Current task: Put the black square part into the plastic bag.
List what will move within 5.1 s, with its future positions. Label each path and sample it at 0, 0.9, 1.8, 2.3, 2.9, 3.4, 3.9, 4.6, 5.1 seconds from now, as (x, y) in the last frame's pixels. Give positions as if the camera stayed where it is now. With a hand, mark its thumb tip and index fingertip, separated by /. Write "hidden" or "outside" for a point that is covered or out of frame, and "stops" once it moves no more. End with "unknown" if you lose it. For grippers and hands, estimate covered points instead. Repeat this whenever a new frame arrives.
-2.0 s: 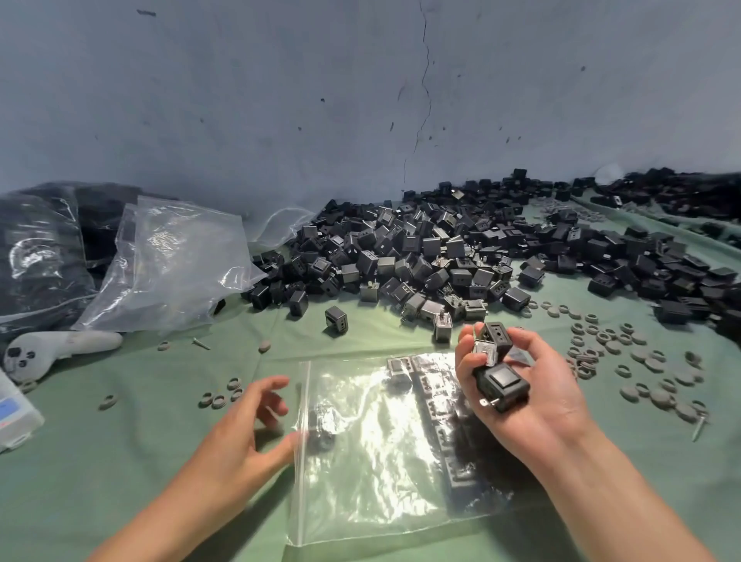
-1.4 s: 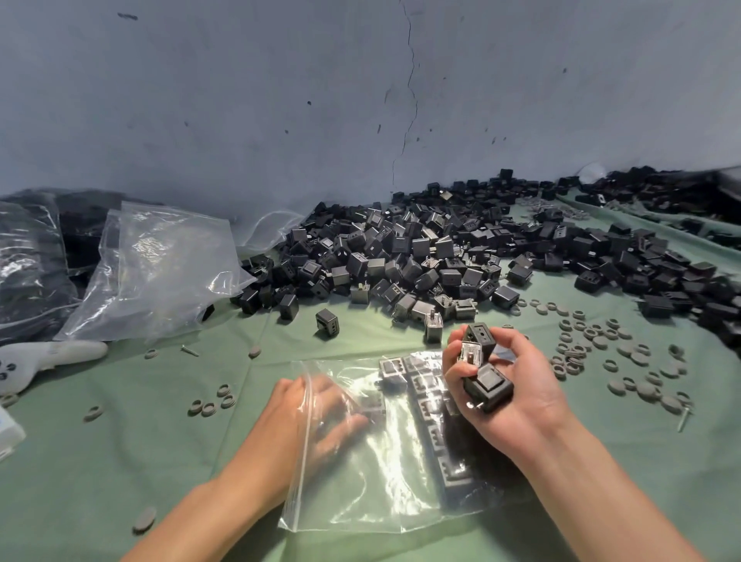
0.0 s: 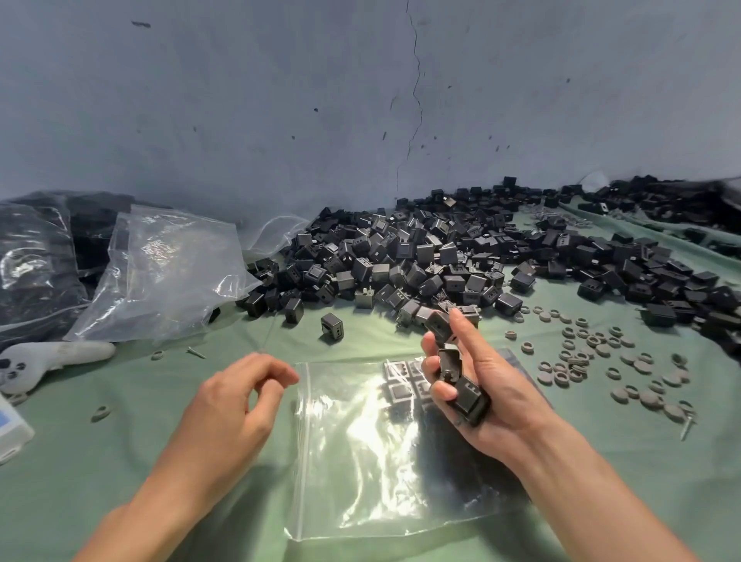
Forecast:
black square part: (440, 327) (267, 404) (387, 427) (388, 430) (401, 418) (407, 414) stops
black square part: (468, 400) (500, 404) (501, 391) (502, 387) (493, 396) (493, 395) (496, 398) (456, 431) (279, 376)
black square part: (449, 364) (474, 368) (476, 364) (479, 360) (474, 367) (475, 367) (480, 370) (440, 390) (456, 383)
left hand: (273, 384)/(295, 393) (264, 424)/(273, 403) (388, 460)/(391, 411) (371, 448)/(370, 424) (402, 436)/(378, 426) (392, 437)/(380, 427) (383, 432)/(374, 429) (481, 482)/(459, 415) (284, 399)/(283, 371)
right hand: (443, 309)/(421, 324) (455, 317)/(450, 305) (468, 344)/(458, 340) (472, 342)/(462, 340) (464, 348)/(456, 345) (465, 346)/(455, 344) (472, 347)/(462, 343) (435, 361)/(427, 350) (456, 383)/(444, 337)

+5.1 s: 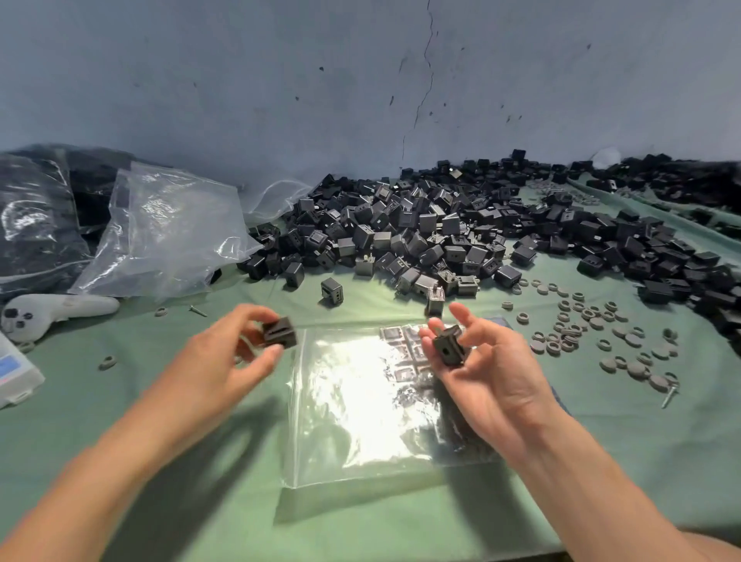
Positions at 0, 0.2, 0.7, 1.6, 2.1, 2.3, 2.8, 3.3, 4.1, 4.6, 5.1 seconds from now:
black square part: (279, 334) (281, 393) (318, 419) (403, 408) (409, 402) stops
black square part: (450, 345) (469, 336) (471, 339) (456, 341) (453, 340) (456, 339) (461, 331) (348, 394) (336, 433) (375, 426) (393, 432)
left hand: (284, 354)/(283, 328) (280, 407)/(286, 384) (286, 375)/(300, 382) (372, 393)/(375, 391) (354, 395)/(352, 398) (313, 383)/(318, 395) (252, 349)/(257, 350) (353, 395)/(358, 370) (313, 404)/(318, 424) (349, 407)/(334, 410) (351, 403)/(350, 410)
right hand: (450, 345)/(441, 303) (464, 348)/(462, 302) (463, 348)/(462, 304) (448, 352)/(442, 320) (448, 352)/(440, 320) (447, 350)/(445, 314) (440, 352)/(456, 321) (341, 423)/(334, 363) (460, 384)/(452, 363) (460, 386)/(448, 370) (460, 387)/(447, 371)

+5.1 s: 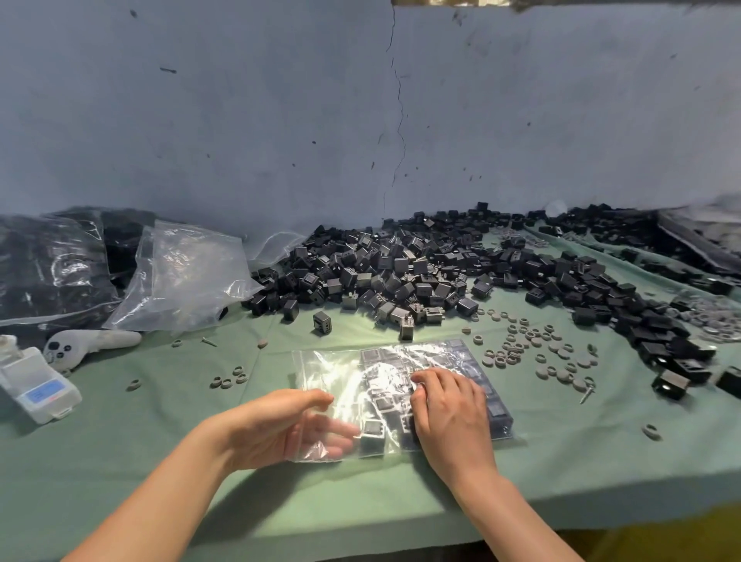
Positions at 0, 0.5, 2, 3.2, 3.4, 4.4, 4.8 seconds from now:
handful of black square parts: hidden hidden (286, 299) (292, 303) (294, 305) (309, 299) (309, 297)
left hand: (336, 403)/(336, 412) (353, 421)/(344, 425) (331, 327)/(299, 293) (313, 311)/(286, 297) (315, 316)/(292, 296) (326, 307)/(311, 296) (322, 304)/(308, 291)
right hand: (421, 389)/(413, 380) (411, 395)/(405, 391) (384, 338)/(383, 341) (387, 338)/(385, 346) stops

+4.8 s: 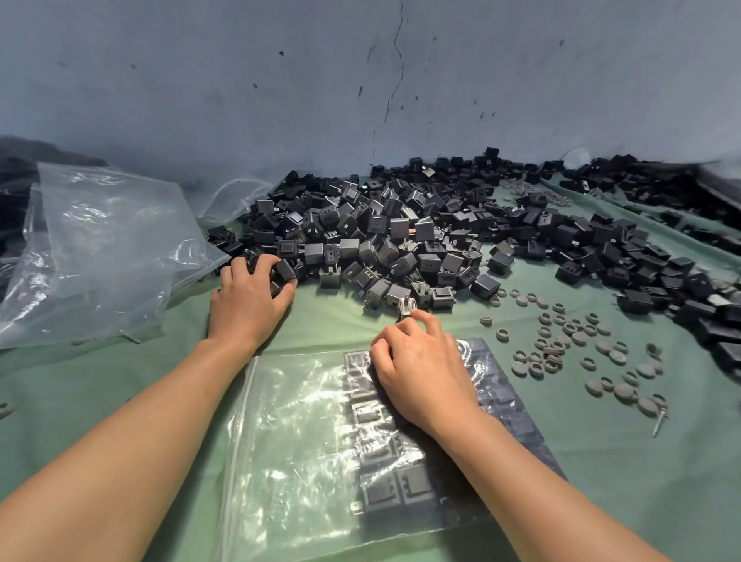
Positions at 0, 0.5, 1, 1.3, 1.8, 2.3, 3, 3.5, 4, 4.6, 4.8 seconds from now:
handful of black square parts: (272, 272) (263, 294) (410, 325) (415, 359) (415, 383) (444, 351) (464, 356) (491, 314) (489, 330) (461, 356) (461, 353)
black square part: hidden hidden (427, 291) (436, 319) (279, 342) (156, 360) (178, 379) (181, 377) (170, 377) (204, 381) (216, 395)
black square part: hidden hidden hidden hidden (399, 409) (433, 374) (456, 384) (487, 342) (487, 372) (458, 386) (458, 383)
left hand: (291, 280)/(272, 263) (253, 224)/(273, 249) (461, 316)/(421, 278) (471, 347)/(430, 308) (298, 299)/(329, 309) (170, 356)/(162, 362) (196, 383)/(168, 379) (199, 382)/(169, 376) (190, 383)/(160, 378) (215, 388)/(194, 370) (223, 399)/(203, 394)
right hand: (383, 338)/(381, 346) (422, 296)/(400, 287) (436, 297)/(367, 290) (435, 317)/(389, 318) (437, 347)/(409, 316) (461, 318)/(433, 306) (475, 311)/(445, 307) (481, 261)/(469, 268) (490, 272)/(464, 268) (466, 302)/(445, 304) (467, 301)/(445, 304)

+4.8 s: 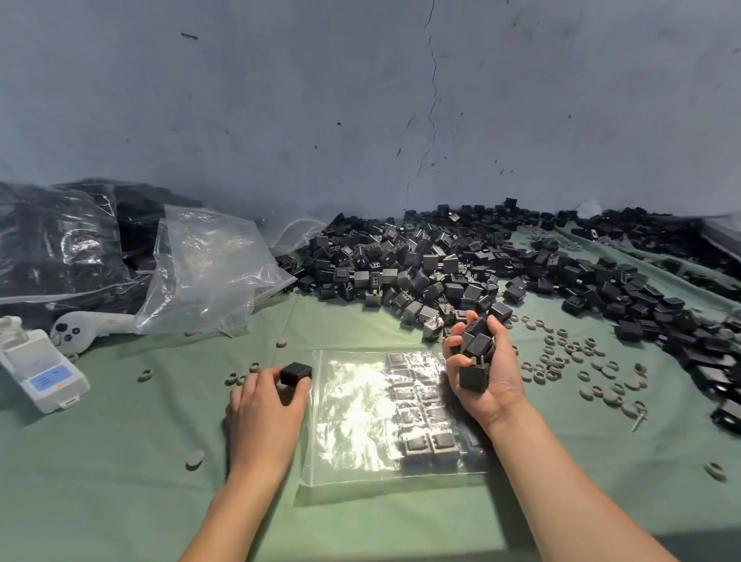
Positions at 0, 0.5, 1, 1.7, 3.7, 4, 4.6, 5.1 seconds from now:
black square part: (295, 374) (294, 394) (326, 403) (349, 378) (363, 377) (376, 366) stops
left hand: (301, 376)/(285, 374) (305, 386)/(273, 412) (309, 392)/(305, 405) (341, 403)/(349, 372) (353, 398)/(355, 390) (354, 397)/(371, 372) (284, 371)/(312, 368) (489, 386)/(466, 353)

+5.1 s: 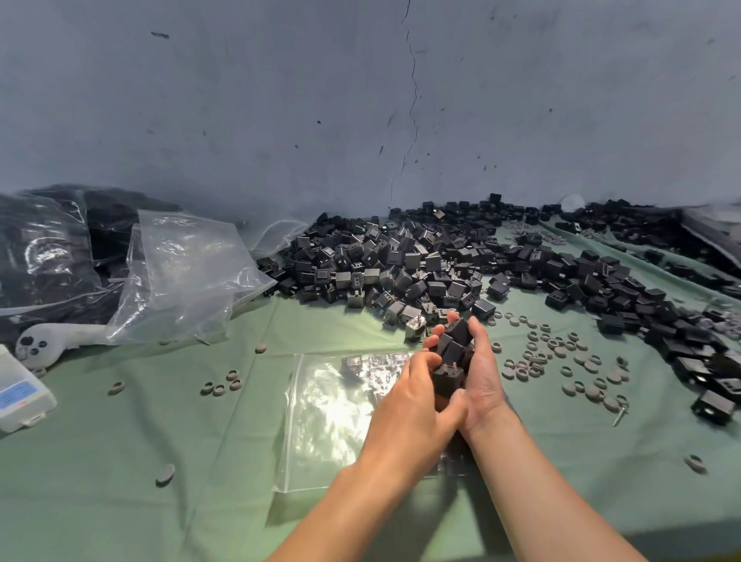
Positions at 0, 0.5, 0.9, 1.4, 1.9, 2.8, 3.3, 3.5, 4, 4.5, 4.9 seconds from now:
handful of black square parts: (455, 345) (454, 346) (454, 346) (454, 345) (454, 346) (455, 345) (430, 346) (411, 351) (337, 364) (329, 342) (436, 340)
black square part: (448, 378) (271, 402) (306, 423) (320, 426) (327, 423) (354, 394) (356, 387) stops
black square part: hidden hidden hidden hidden hidden hidden (428, 330) (407, 333) (310, 356) (260, 363) (266, 376)
left hand: (467, 386)/(444, 353) (274, 419)/(282, 389) (295, 436)/(305, 411) (255, 394)/(270, 387) (298, 378)/(302, 387) (315, 367)/(334, 373) (223, 372)/(229, 365) (237, 369)/(246, 361) (246, 358)/(262, 359) (247, 359)/(262, 357) (266, 382)/(265, 363)
right hand: (464, 313)/(446, 315) (462, 315)/(442, 317) (463, 315)/(443, 316) (463, 315)/(442, 316) (462, 316)/(443, 317) (462, 316)/(440, 317) (428, 311)/(413, 329) (409, 317)/(399, 336) (309, 347)/(306, 349) (296, 329)/(312, 297) (425, 320)/(417, 319)

